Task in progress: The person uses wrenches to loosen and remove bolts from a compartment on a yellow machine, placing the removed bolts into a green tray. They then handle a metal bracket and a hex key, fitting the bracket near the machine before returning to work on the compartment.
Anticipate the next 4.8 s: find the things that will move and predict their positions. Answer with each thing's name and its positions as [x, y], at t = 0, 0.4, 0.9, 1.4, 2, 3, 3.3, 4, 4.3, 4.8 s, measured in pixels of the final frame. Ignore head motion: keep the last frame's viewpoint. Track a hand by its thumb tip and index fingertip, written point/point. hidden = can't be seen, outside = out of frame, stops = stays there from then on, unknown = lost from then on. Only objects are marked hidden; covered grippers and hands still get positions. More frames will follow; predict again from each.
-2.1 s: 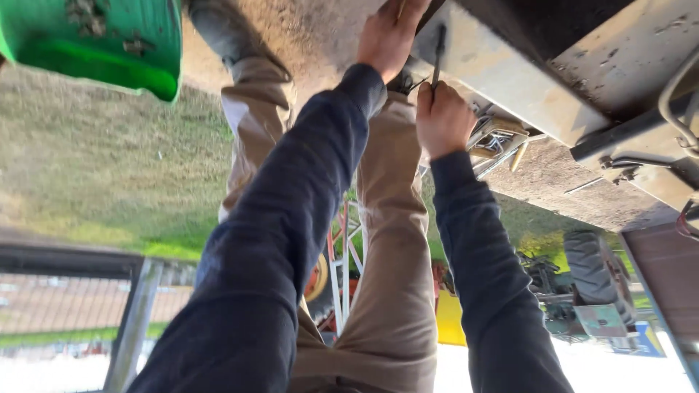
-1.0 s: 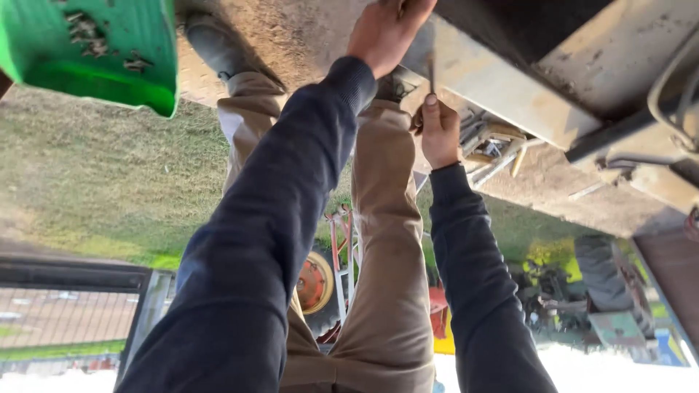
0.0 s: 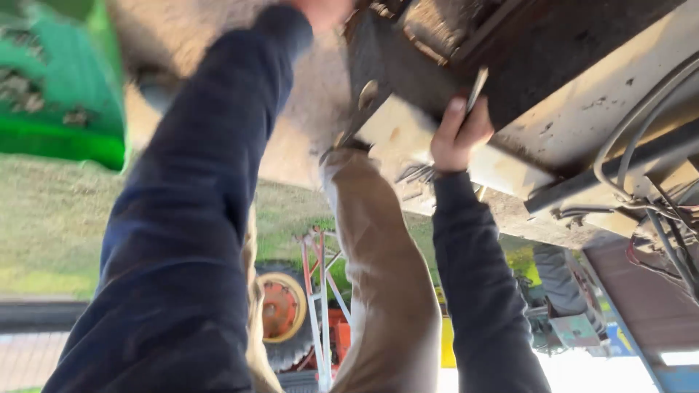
small silver hex key: [476, 91] [367, 233] outside hidden hidden outside outside outside outside hidden
dark socket-head bolt: hidden [275, 261] outside hidden hidden hidden hidden hidden hidden hidden
left hand: [379, 13]/[372, 7] [274, 272]/[288, 252] outside unknown
right hand: [458, 105]/[457, 105] [361, 253]/[360, 229] unknown

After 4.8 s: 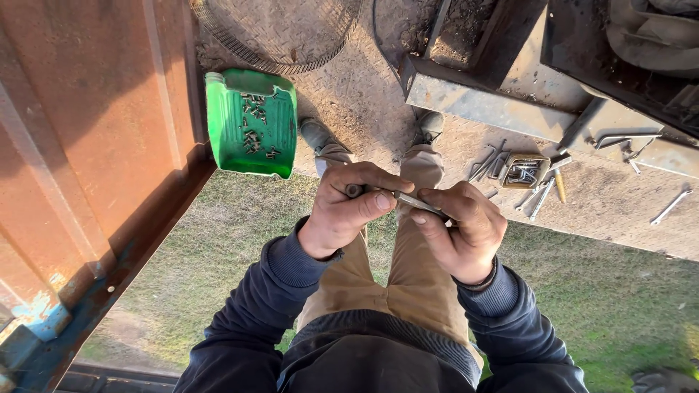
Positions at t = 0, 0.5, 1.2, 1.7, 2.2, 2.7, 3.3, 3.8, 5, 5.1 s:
small silver hex key: [418, 204] [423, 211] [463, 221] [431, 185] [442, 162] [435, 161] [438, 149] [430, 161] [381, 163] [372, 165]
dark socket-head bolt: [353, 190] [357, 190] [386, 171] [403, 181] [418, 164] [409, 165] [411, 162] [398, 160] [367, 183] [358, 186]
left hand: [388, 201]/[402, 187] [391, 205]/[400, 192] [406, 184]/[418, 152] [404, 192]/[423, 138] [355, 165]/[361, 154] [398, 170]/[407, 159] [402, 169]/[399, 157] [392, 172]/[394, 157] [372, 186]/[369, 171] [364, 187]/[358, 179]
right hand: [412, 211]/[430, 197] [416, 220]/[431, 204] [464, 238]/[458, 216] [410, 188]/[416, 171] [427, 168]/[429, 155] [419, 167]/[419, 155] [429, 159]/[418, 153] [412, 166]/[415, 158] [377, 169]/[368, 180] [369, 172]/[362, 179]

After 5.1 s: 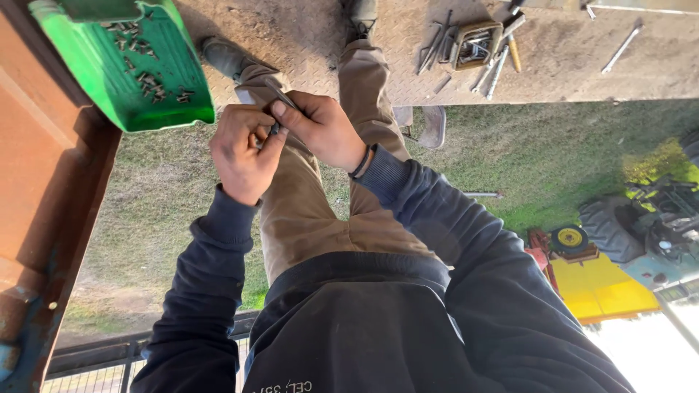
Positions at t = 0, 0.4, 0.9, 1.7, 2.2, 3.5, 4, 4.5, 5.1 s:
small silver hex key: [282, 97] [293, 130] [280, 134] [301, 163] [359, 190] [527, 138] [535, 94] [545, 42] [607, 160]
dark socket-head bolt: [273, 129] [167, 141] hidden hidden hidden hidden hidden hidden hidden
left hand: [282, 127]/[268, 121] [178, 136]/[171, 128] [221, 114]/[223, 98] [285, 166]/[283, 170] [302, 151]/[276, 149] [520, 144]/[512, 128] [538, 32]/[524, 34] [562, 11]/[544, 17] [623, 144]/[597, 154]
right hand: [279, 108]/[276, 117] [285, 137]/[288, 132] [273, 142]/[275, 137] [310, 175]/[312, 163] [371, 210]/[364, 196] [537, 150]/[533, 142] [539, 12]/[532, 22] unknown

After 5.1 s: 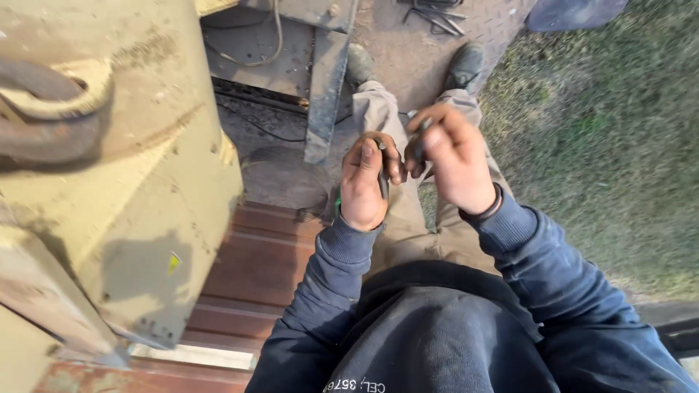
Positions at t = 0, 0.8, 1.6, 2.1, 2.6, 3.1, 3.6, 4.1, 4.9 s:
small silver hex key: [382, 175] [495, 204] [492, 190] [501, 164] [498, 164] [495, 168] [496, 174] [496, 175] [481, 213]
large dark hex key: [421, 140] [507, 200] [492, 214] [500, 199] [496, 195] [491, 199] [488, 201] [487, 202] [518, 211]
left hand: [372, 147]/[396, 155] [479, 196]/[497, 193] [477, 180]/[500, 172] [487, 159]/[508, 145] [483, 159]/[503, 142] [483, 164]/[502, 151] [484, 168]/[501, 158] [485, 172]/[499, 158] [466, 210]/[463, 172]
right hand: [447, 127]/[426, 124] [550, 190]/[506, 194] [515, 157]/[480, 165] [526, 142]/[491, 146] [525, 141]/[496, 137] [519, 147]/[491, 143] [517, 150]/[489, 147] [515, 152]/[487, 154] [527, 219]/[515, 197]

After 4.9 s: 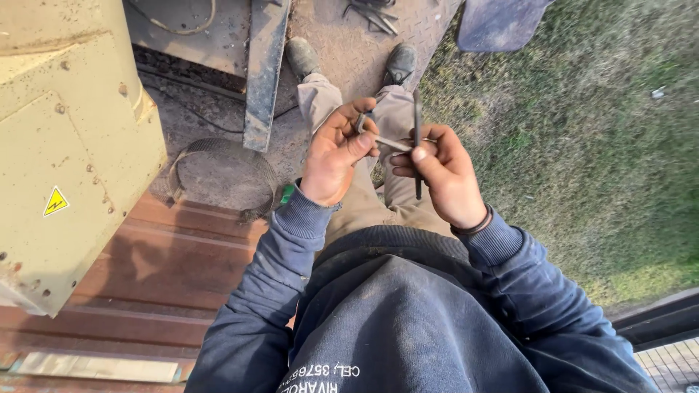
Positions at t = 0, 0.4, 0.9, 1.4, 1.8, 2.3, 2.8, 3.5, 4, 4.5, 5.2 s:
small silver hex key: [382, 139] [376, 134] [378, 138] [372, 143] [373, 139] [347, 156] [338, 222] [345, 209] [345, 207] [351, 188] [366, 178]
large dark hex key: [417, 142] [394, 153] [393, 157] [384, 154] [385, 151] [381, 156] [370, 211] [376, 199] [376, 195] [378, 178] [391, 175]
left hand: [367, 132]/[367, 101] [382, 147]/[370, 106] [384, 154]/[371, 112] [354, 134]/[365, 98] [335, 127]/[367, 93] [329, 150]/[313, 130] [309, 222]/[284, 202] [316, 205]/[294, 183] [320, 203]/[296, 185] [325, 190]/[305, 170] [339, 179]/[336, 142]
right hand: [424, 148]/[415, 130] [396, 166]/[395, 157] [396, 161]/[393, 157] [421, 134]/[378, 139] [456, 126]/[381, 131] [412, 178]/[408, 154] [430, 210]/[437, 193] [434, 207]/[441, 192] [434, 202]/[442, 188] [422, 179]/[426, 163] [399, 192]/[416, 176]

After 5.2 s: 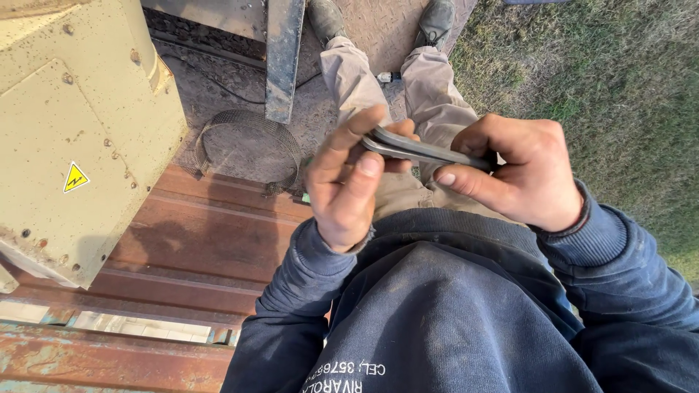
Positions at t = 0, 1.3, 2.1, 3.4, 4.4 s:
small silver hex key: [402, 155] [407, 152] [406, 161] [355, 82] outside
large dark hex key: [431, 152] [450, 114] [444, 121] [421, 68] [335, 10]
left hand: [370, 157]/[366, 112] [384, 170]/[365, 142] [371, 177]/[358, 148] [354, 91]/[379, 92] outside
right hand: [441, 172]/[462, 152] [452, 165]/[463, 157] [458, 165]/[452, 166] [426, 123]/[423, 77] [343, 45]/[351, 41]

